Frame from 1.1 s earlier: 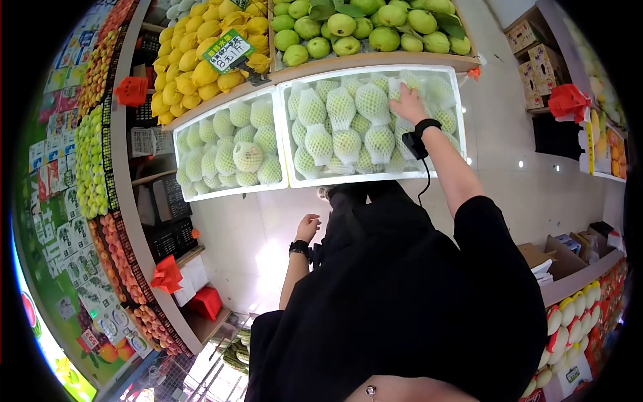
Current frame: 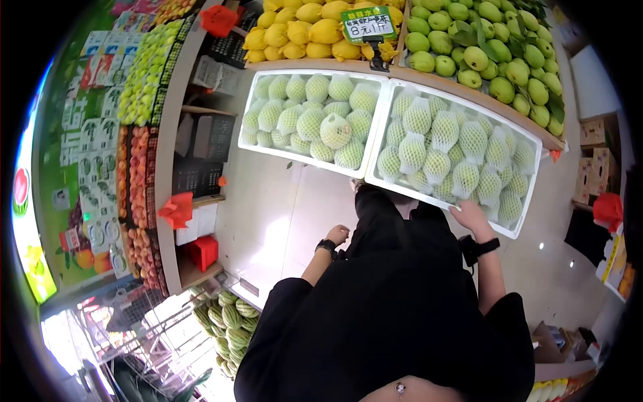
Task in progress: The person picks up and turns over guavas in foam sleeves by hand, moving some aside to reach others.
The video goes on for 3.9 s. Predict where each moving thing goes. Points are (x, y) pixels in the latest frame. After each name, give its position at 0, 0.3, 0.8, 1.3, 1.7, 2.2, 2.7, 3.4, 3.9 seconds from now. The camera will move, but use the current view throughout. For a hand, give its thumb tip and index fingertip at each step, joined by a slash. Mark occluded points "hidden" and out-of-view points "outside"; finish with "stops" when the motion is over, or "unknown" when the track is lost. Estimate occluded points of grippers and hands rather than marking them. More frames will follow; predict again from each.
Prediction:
green guava in white foam sleeve: (335, 131) (335, 131) (332, 130) (334, 131) (320, 143) (337, 132) stops
left hand: (347, 230)/(348, 229) (315, 200)/(318, 201) (286, 149)/(289, 146) (291, 139)/(299, 132) (310, 136)/(325, 133) (322, 151)/(322, 122) (283, 129)/(279, 110) (295, 127)/(286, 110) (290, 131)/(282, 108)
right hand: (451, 207)/(460, 207) (383, 186)/(390, 179) (322, 143)/(337, 115) (323, 136)/(343, 119) (311, 143)/(332, 133) (326, 124)/(350, 121) (323, 130)/(348, 118) (327, 138)/(353, 125) (329, 140)/(354, 127)

